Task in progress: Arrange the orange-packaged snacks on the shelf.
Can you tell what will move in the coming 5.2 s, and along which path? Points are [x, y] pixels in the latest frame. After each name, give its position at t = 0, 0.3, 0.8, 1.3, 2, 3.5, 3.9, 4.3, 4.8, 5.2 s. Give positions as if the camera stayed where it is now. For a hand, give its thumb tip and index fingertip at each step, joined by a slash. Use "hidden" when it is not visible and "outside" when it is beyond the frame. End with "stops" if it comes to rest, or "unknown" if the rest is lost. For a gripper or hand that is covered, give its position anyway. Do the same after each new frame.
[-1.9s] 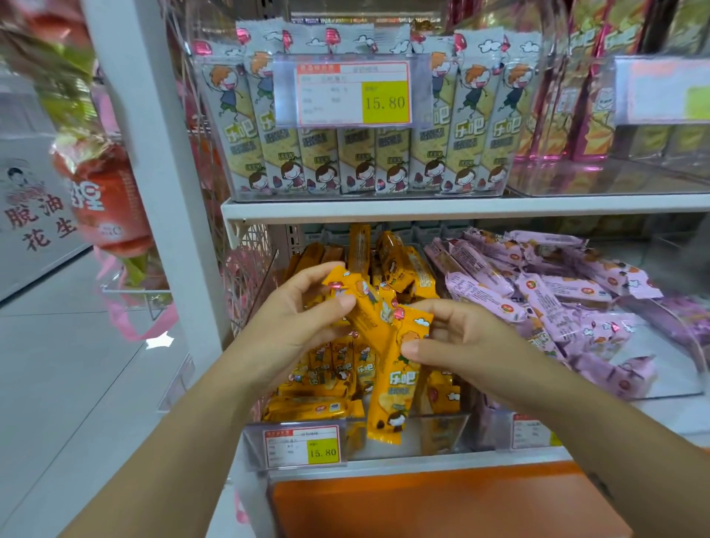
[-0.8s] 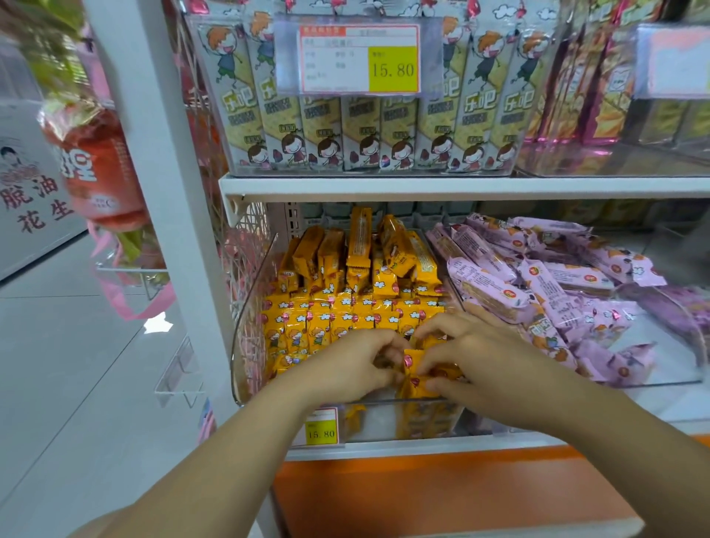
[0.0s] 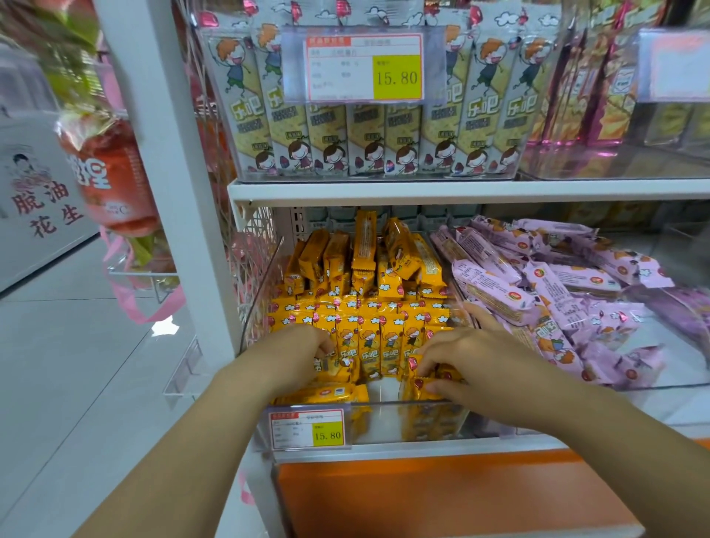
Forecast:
orange snack packet: [331, 378] [331, 373] [337, 341] [414, 336] hidden hidden hidden hidden hidden hidden
orange snack packet: [324, 393] [324, 393] [324, 393] [324, 393] [324, 393] [324, 313] [233, 342] [229, 336] [313, 322] [329, 336]
orange snack packet: hidden hidden hidden hidden [316, 386] [316, 386] [307, 381] [317, 379] [386, 333] [395, 395]
left hand: [312, 366]/[334, 346] [318, 367]/[336, 355] [350, 345]/[348, 310] [425, 336]/[422, 311] [338, 346]/[357, 324] [312, 335]/[313, 304] [245, 360]/[236, 328] [241, 355]/[230, 320] [310, 341]/[305, 305] [313, 340]/[315, 323]
right hand: [414, 378]/[407, 369] [417, 376]/[410, 370] [420, 376]/[416, 372] [420, 376]/[419, 373] [390, 371]/[386, 358] [361, 335]/[344, 301] [329, 388]/[322, 363] [331, 373]/[325, 362] [390, 321]/[383, 298] [389, 384]/[381, 358]

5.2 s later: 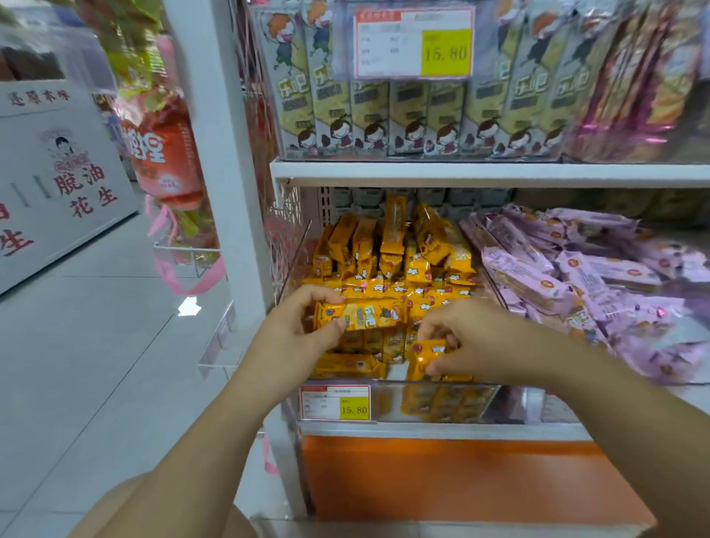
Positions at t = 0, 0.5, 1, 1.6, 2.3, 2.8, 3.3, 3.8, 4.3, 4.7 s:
orange snack packet: [361, 314] [401, 299] [417, 339] [415, 343] [415, 343] hidden hidden hidden hidden hidden
orange snack packet: [349, 365] [349, 365] [349, 365] [362, 374] [375, 363] [374, 340] [376, 305] [381, 305] [379, 342] [386, 342]
orange snack packet: hidden hidden hidden hidden [392, 364] [388, 363] [392, 335] [408, 322] [419, 325] hidden
left hand: [343, 318]/[346, 302] [379, 319]/[371, 299] [380, 350]/[397, 332] [363, 378]/[368, 361] [381, 385]/[376, 376] [385, 372]/[381, 355] [404, 327]/[399, 300] [388, 318]/[396, 300] [400, 345]/[383, 319] [396, 360]/[393, 332]
right hand: [416, 364]/[408, 339] [419, 342]/[418, 354] [408, 340]/[409, 320] [396, 349]/[415, 349] [398, 346]/[418, 349] [400, 344]/[417, 349] [391, 325]/[404, 293] [405, 306]/[399, 289] [416, 311]/[405, 294] [396, 321]/[387, 312]

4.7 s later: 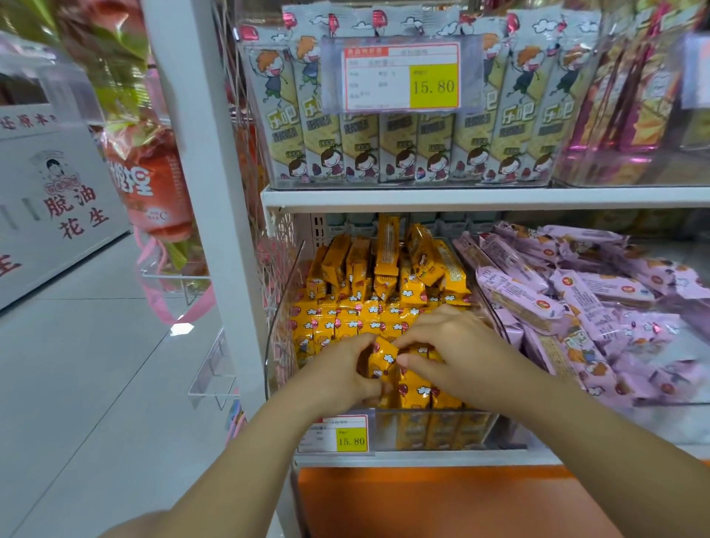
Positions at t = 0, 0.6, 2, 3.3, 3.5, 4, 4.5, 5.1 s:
orange snack packet: [383, 368] [389, 389] hidden hidden hidden hidden hidden hidden
orange snack packet: [424, 255] [424, 255] [459, 261] [386, 370] [386, 389] [390, 414] stops
orange snack packet: [450, 267] [450, 267] [450, 267] [450, 267] [450, 267] [450, 267] [446, 262] [384, 303]
left hand: [394, 386]/[390, 357] [384, 362]/[373, 345] [423, 288]/[424, 267] [368, 342]/[394, 314] [387, 345]/[399, 319] [387, 355]/[391, 334] [396, 371]/[393, 349] [352, 296]/[355, 281]
right hand: [393, 347]/[383, 336] [400, 369]/[393, 356] [455, 273]/[453, 247] [372, 375]/[386, 345] [381, 391]/[382, 372] [404, 334]/[396, 317] [453, 285]/[442, 258] [406, 288]/[404, 279]

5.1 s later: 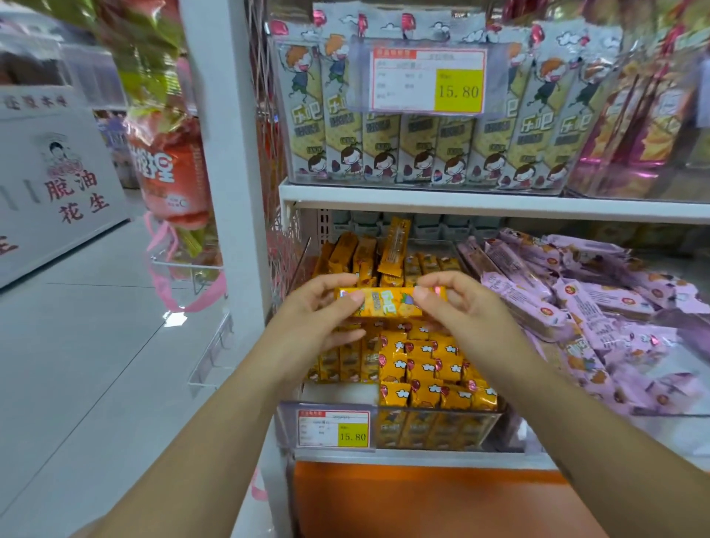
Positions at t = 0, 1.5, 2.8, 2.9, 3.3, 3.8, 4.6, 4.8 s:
orange snack packet: [390, 302] [364, 318] hidden hidden hidden hidden hidden hidden
orange snack packet: [394, 246] [389, 340] hidden hidden hidden hidden hidden hidden
orange snack packet: hidden [393, 258] [393, 266] [390, 266] [413, 278] [370, 312] [368, 352] [367, 350]
left hand: [361, 293]/[363, 278] [359, 341]/[360, 317] [365, 359]/[371, 371] [365, 360]/[370, 373] [365, 360]/[370, 367] [364, 368]/[360, 359] [356, 358]/[369, 333] [358, 353]/[368, 325]
right hand: [414, 288]/[412, 279] [386, 320]/[399, 304] [384, 305]/[374, 264] [376, 299]/[373, 266] [418, 272]/[424, 243] [372, 303]/[385, 269] [404, 300]/[394, 284] [408, 296]/[398, 287]

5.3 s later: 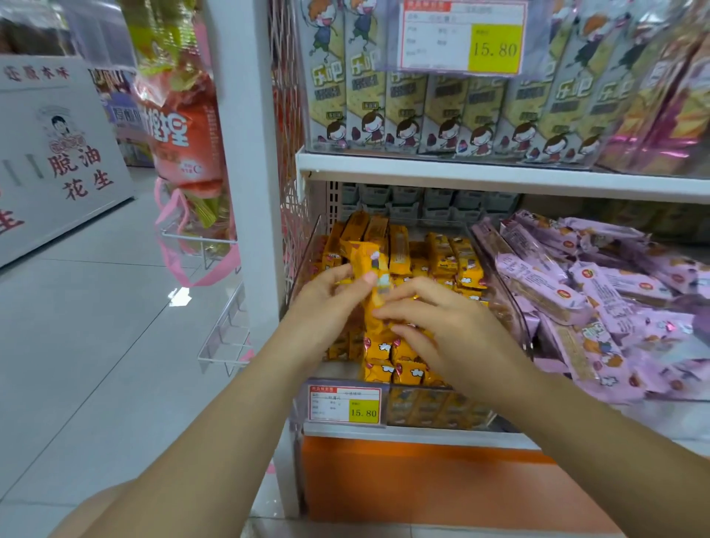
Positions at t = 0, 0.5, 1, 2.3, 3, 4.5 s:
orange snack packet: [374, 285] [374, 284] [374, 288] [346, 260] [347, 315] hidden
orange snack packet: [440, 254] [438, 254] [423, 241] [368, 278] [356, 347] hidden
orange snack packet: [467, 262] hidden hidden [452, 254] [369, 277] hidden
left hand: [387, 265]/[375, 266] [378, 277]/[375, 264] [374, 275]/[373, 266] [377, 276]/[346, 233] [358, 369]/[359, 304] [368, 337]/[354, 297]
right hand: [391, 331]/[369, 317] [442, 271]/[436, 247] [441, 275]/[437, 236] [465, 267]/[458, 253] [364, 284]/[359, 247] [371, 257]/[382, 231]

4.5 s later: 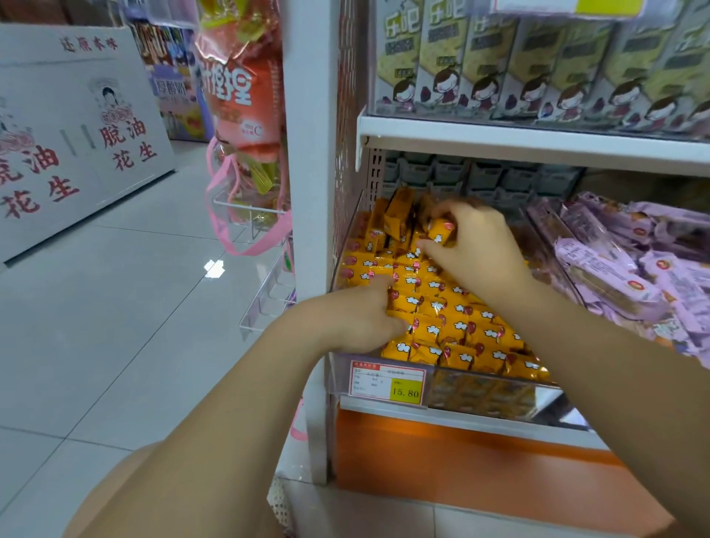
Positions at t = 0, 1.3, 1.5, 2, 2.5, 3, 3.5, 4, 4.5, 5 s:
orange snack packet: [437, 227] [415, 243] [414, 241] [409, 233] [414, 239] [433, 258] [391, 259] hidden hidden hidden
orange snack packet: hidden [448, 234] [451, 235] [470, 220] [505, 240] [459, 280] [403, 278] [378, 320] [377, 336] [376, 335]
orange snack packet: hidden hidden hidden hidden hidden [424, 229] [424, 229] [424, 229] [424, 229] [453, 233]
left hand: [413, 318]/[398, 275] [408, 252]/[391, 226] [407, 251]/[390, 227] [403, 243]/[386, 223] [404, 255]/[391, 228] [419, 277]/[427, 248] [371, 284]/[405, 273] [372, 330]/[388, 297] [370, 324]/[385, 295] [374, 322]/[390, 294]
right hand: [419, 235]/[432, 209] [439, 253]/[439, 215] [435, 252]/[439, 225] [486, 216]/[473, 208] [526, 223]/[537, 203] [487, 251]/[466, 234] [413, 253]/[421, 234] [362, 344]/[369, 308] [398, 268]/[394, 252] [455, 230]/[466, 203]

